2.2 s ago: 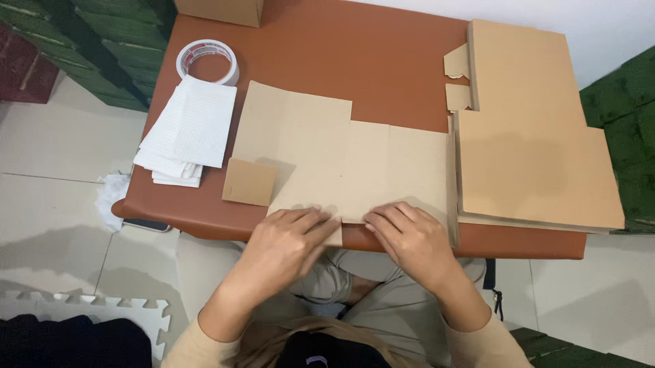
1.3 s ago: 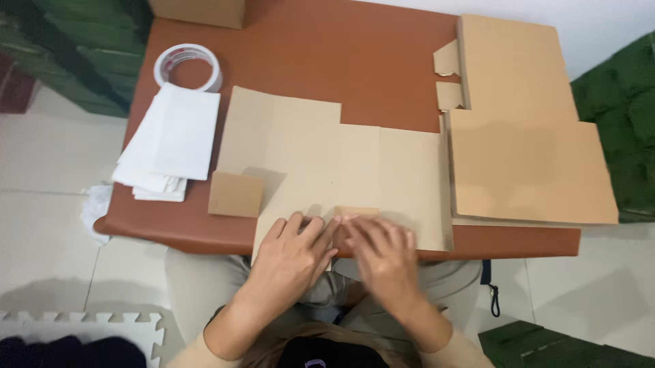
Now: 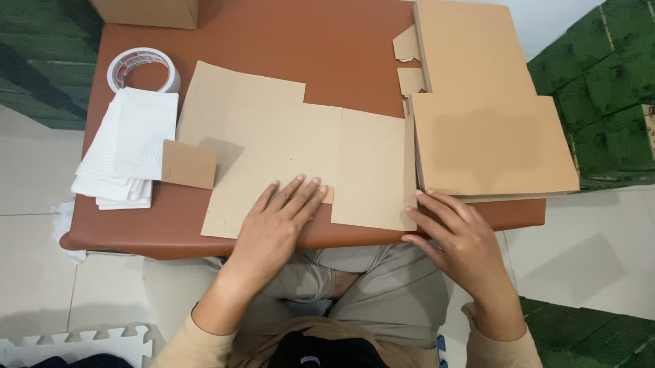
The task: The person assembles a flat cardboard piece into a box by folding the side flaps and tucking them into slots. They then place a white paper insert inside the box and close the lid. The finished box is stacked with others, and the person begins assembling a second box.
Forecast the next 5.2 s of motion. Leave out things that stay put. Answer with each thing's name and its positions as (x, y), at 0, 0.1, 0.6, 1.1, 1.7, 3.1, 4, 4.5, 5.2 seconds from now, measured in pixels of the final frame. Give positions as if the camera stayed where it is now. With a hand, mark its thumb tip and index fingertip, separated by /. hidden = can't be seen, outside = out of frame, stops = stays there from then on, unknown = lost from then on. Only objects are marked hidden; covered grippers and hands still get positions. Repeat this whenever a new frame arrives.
left hand: (309, 219)/(322, 194) (309, 219)/(322, 194) (352, 230)/(353, 208) (348, 229)/(351, 211) (350, 238)/(354, 208) (345, 244)/(342, 208) (326, 212)/(321, 210) (326, 204)/(316, 203) (322, 204)/(322, 203)
right hand: (410, 234)/(407, 212) (410, 231)/(404, 218) (398, 235)/(394, 230) (403, 219)/(400, 220) (403, 209)/(399, 204) (402, 245)/(387, 220) (367, 233)/(376, 225) (371, 209)/(377, 218) (372, 236)/(361, 214)

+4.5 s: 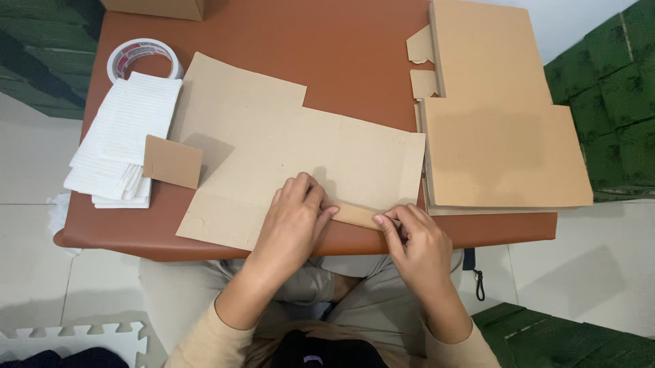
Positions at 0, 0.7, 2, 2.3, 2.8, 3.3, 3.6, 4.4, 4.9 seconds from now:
flat cardboard box blank: (292, 162) (290, 162) (291, 164) (374, 170) (310, 197) (307, 195) (318, 214) (376, 184) (365, 183)
left hand: (332, 212)/(322, 210) (328, 211)/(328, 210) (323, 227)/(331, 211) (309, 206)/(347, 198) (123, 258)/(134, 235) (291, 332)/(309, 303) (233, 363)/(259, 334) (260, 252)/(261, 235) (253, 248)/(248, 207)
right hand: (379, 219)/(385, 228) (379, 247)/(368, 224) (425, 212)/(405, 211) (424, 300)/(409, 279) (385, 309)/(380, 309) (385, 202)/(366, 181) (398, 176)/(364, 161) (420, 252)/(441, 206) (314, 245)/(308, 209)

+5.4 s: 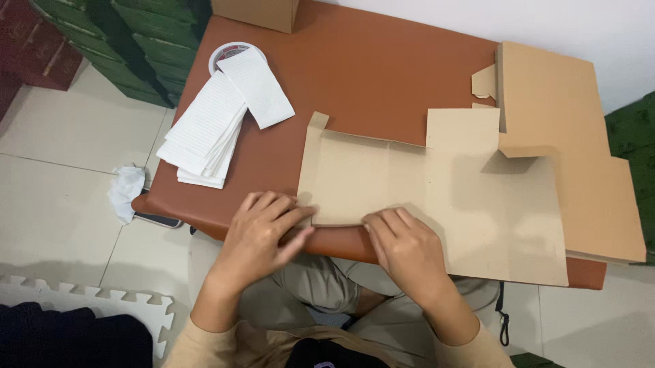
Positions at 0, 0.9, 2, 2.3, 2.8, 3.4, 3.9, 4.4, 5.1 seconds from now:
left hand: (315, 230)/(314, 215) (321, 205)/(325, 207) (297, 240)/(303, 200) (298, 221)/(298, 220) (297, 207)/(293, 210) (290, 200)/(287, 204) (288, 203)/(290, 205) (374, 228)/(374, 228) (368, 224)/(370, 224)
right hand: (369, 226)/(366, 221) (372, 225)/(366, 210) (375, 218)/(364, 212) (347, 228)/(348, 230) (318, 215)/(317, 213) (318, 227)/(308, 222) (305, 220)/(302, 215) (406, 259)/(407, 224) (405, 220)/(398, 219)

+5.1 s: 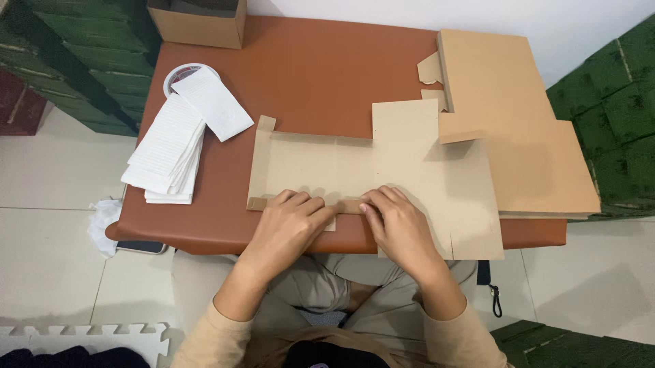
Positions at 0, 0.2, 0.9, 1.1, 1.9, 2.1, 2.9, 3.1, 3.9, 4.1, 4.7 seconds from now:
flat cardboard box blank: (375, 182) (374, 180) (371, 178) (374, 179) (361, 153) (314, 149) (305, 146) stops
left hand: (330, 216)/(333, 216) (327, 220)/(339, 214) (326, 221)/(341, 205) (346, 245)/(340, 205) (299, 181)/(309, 171) (242, 175)/(250, 168) (363, 221)/(376, 193) (363, 220)/(376, 193) (364, 224)/(376, 187) (363, 225)/(376, 186) (342, 241)/(332, 188)
right hand: (366, 208)/(361, 208) (363, 204)/(361, 200) (357, 227)/(347, 211) (375, 236)/(366, 211) (453, 239)/(435, 225) (407, 224)/(390, 213) (388, 173)/(401, 160) (387, 170)/(411, 148) (415, 209)/(400, 188) (423, 208)/(411, 189) (446, 179)/(417, 170)

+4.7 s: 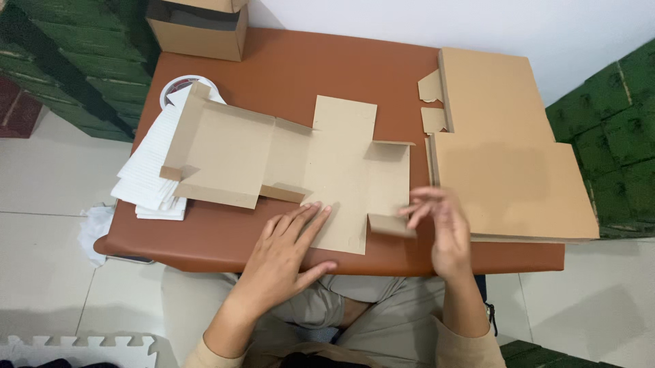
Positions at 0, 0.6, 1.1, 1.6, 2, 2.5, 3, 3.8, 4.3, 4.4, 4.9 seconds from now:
flat cardboard box blank: (301, 166) (297, 171) (297, 189) (299, 188) (299, 186) (299, 184) (295, 182) (294, 183) (302, 189) (303, 189) (297, 183)
left hand: (336, 263)/(328, 209) (331, 273)/(330, 215) (311, 272)/(316, 233) (312, 224)/(302, 226) (317, 208)/(301, 209) (319, 213)/(298, 201) (313, 207)/(304, 183) (327, 212)/(298, 178) (300, 235)/(305, 237) (304, 239)/(306, 237) (329, 232)/(323, 199)
right hand: (445, 205)/(415, 193) (351, 273)/(351, 228) (365, 275)/(360, 240) (368, 228)/(365, 232) (364, 225)/(380, 199) (358, 226)/(362, 225) (342, 256)/(337, 220) (416, 265)/(397, 249) (409, 234)/(408, 232) (405, 228)/(406, 229) (385, 226)/(377, 225)

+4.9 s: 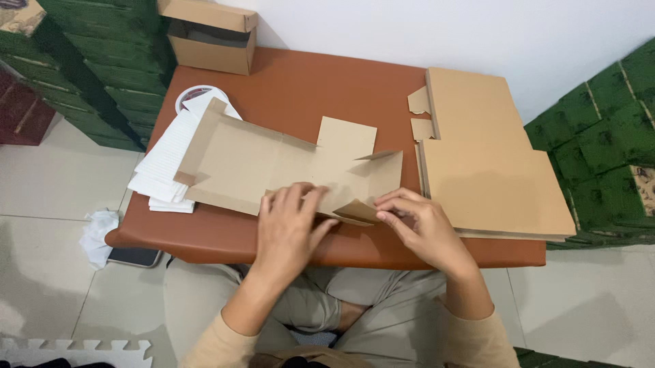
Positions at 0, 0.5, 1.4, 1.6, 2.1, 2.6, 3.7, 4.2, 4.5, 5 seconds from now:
left hand: (329, 224)/(325, 192) (354, 221)/(350, 219) (356, 236)/(349, 245) (358, 240)/(351, 247) (357, 241)/(356, 240) (357, 240)/(353, 241) (356, 233)/(353, 240) (358, 234)/(348, 242) (353, 232)/(360, 221) (361, 230)/(349, 233)
right hand: (380, 216)/(374, 215) (368, 210)/(364, 213) (367, 221)/(361, 227) (364, 220)/(359, 226) (365, 221)/(358, 226) (364, 226)/(355, 228) (365, 230)/(354, 226) (363, 224)/(356, 227) (367, 226)/(359, 224) (363, 222)/(357, 225)

